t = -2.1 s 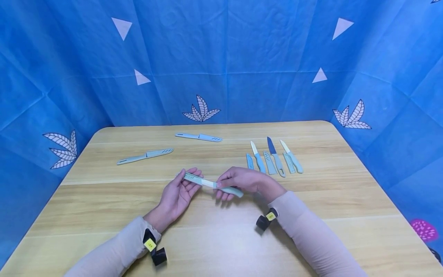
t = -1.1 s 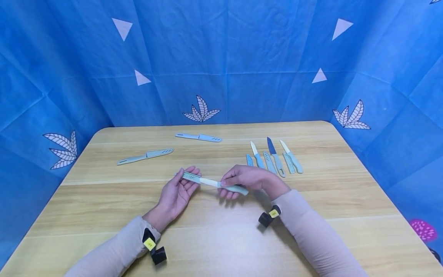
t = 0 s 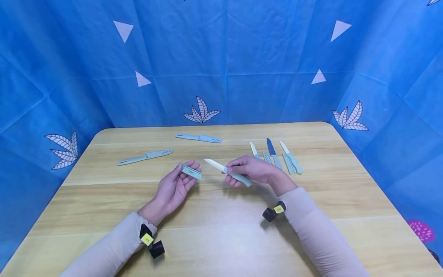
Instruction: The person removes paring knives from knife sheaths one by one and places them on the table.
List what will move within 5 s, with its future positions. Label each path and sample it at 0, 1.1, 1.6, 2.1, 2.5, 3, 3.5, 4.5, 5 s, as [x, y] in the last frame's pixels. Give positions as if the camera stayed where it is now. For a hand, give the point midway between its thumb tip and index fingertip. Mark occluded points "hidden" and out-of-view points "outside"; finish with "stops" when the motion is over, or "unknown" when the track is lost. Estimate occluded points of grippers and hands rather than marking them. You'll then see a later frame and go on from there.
mint green paring knife with white blade: [228, 171] [232, 156] [235, 153] [237, 150] [238, 148] [239, 149] [240, 152] [240, 156] [238, 158]
small mint green knife sheath: [191, 172] [196, 160] [202, 155] [207, 152] [212, 151] [217, 153] [223, 157] [231, 163] [230, 166]
left hand: [183, 162] [190, 150] [197, 145] [203, 142] [208, 140] [214, 142] [220, 146] [229, 152] [229, 156]
right hand: [224, 173] [227, 156] [230, 152] [232, 149] [233, 147] [235, 147] [236, 150] [235, 153] [234, 156]

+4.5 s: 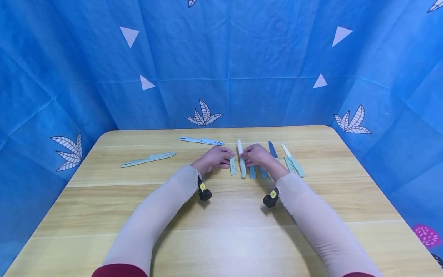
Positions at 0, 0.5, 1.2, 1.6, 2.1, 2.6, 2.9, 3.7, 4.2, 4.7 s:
left hand: [231, 155] [231, 159] [231, 159] [228, 157] [222, 152] [212, 148] [206, 144] stops
right hand: [238, 155] [236, 158] [236, 160] [237, 160] [237, 158] [230, 152] [226, 151] [218, 145] stops

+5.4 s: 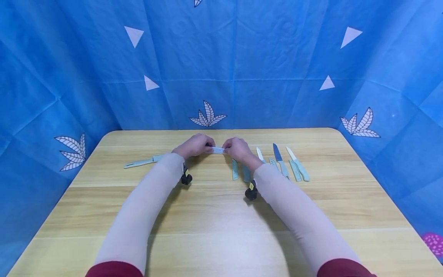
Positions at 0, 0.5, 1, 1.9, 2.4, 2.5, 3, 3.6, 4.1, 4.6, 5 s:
light blue knife with steel blade and slotted handle: [207, 150] [207, 152] [213, 151] [216, 150] [218, 153] [218, 155] [219, 162] [221, 167] [221, 173] [222, 178] [222, 185]
wide light blue knife sheath with slits: [218, 150] [219, 146] [222, 137] [213, 133] [212, 137] [212, 139] [211, 147] [209, 155] [208, 162] [207, 168] [207, 175]
left hand: [211, 150] [214, 148] [214, 144] [212, 138] [211, 142] [211, 143] [211, 146] [208, 148] [203, 152] [199, 157] [199, 161]
right hand: [221, 150] [224, 141] [223, 136] [217, 148] [213, 156] [213, 157] [214, 164] [217, 167] [216, 173] [215, 179] [215, 187]

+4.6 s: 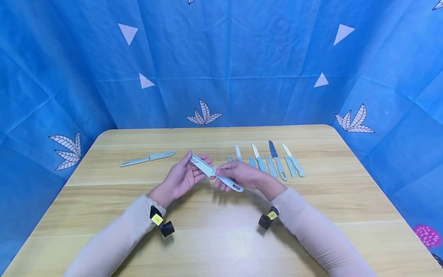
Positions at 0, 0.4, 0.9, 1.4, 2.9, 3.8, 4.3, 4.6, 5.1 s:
light blue knife with steel blade and slotted handle: [217, 173] [216, 180] [216, 184] [216, 189] [219, 192] [221, 191] [223, 191] [223, 190] [226, 191]
wide light blue knife sheath with slits: [203, 165] [202, 172] [202, 175] [203, 180] [203, 184] [202, 184] [200, 184] stops
left hand: [195, 154] [194, 158] [193, 161] [194, 165] [192, 173] [191, 172] [190, 172] stops
right hand: [211, 176] [211, 184] [211, 188] [212, 192] [215, 195] [218, 195] [219, 195] [220, 195] [224, 195]

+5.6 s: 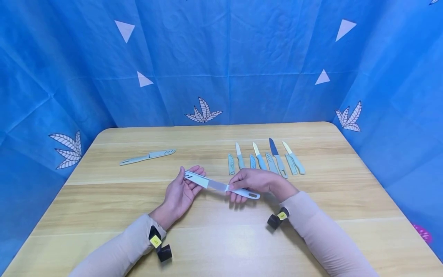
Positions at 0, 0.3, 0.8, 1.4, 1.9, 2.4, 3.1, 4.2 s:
light blue knife with steel blade and slotted handle: [228, 189] [229, 189] [230, 187] [231, 187] [234, 186] [236, 181] [235, 170] [229, 155]
wide light blue knife sheath with slits: [197, 179] [196, 179] [194, 177] [193, 176] [191, 175] [189, 172] [194, 169] [198, 162]
left hand: [186, 168] [185, 167] [183, 166] [182, 165] [180, 164] [177, 162] [184, 158] [193, 149]
right hand: [226, 193] [227, 193] [227, 191] [229, 191] [231, 190] [233, 186] [232, 174] [224, 157]

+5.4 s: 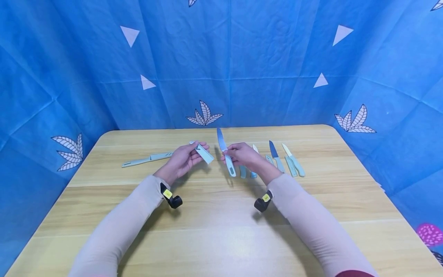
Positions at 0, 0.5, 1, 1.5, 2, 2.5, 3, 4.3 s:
light blue knife with steel blade and slotted handle: [226, 153] [225, 153] [223, 153] [222, 156] [220, 158] stops
wide light blue knife sheath with slits: [204, 153] [203, 153] [205, 157] [208, 161] [208, 162] [210, 164] stops
left hand: [197, 143] [197, 143] [201, 145] [206, 149] [207, 150] [209, 152] [210, 156] [208, 159]
right hand: [222, 153] [220, 153] [218, 153] [217, 155] [215, 159] [215, 161] stops

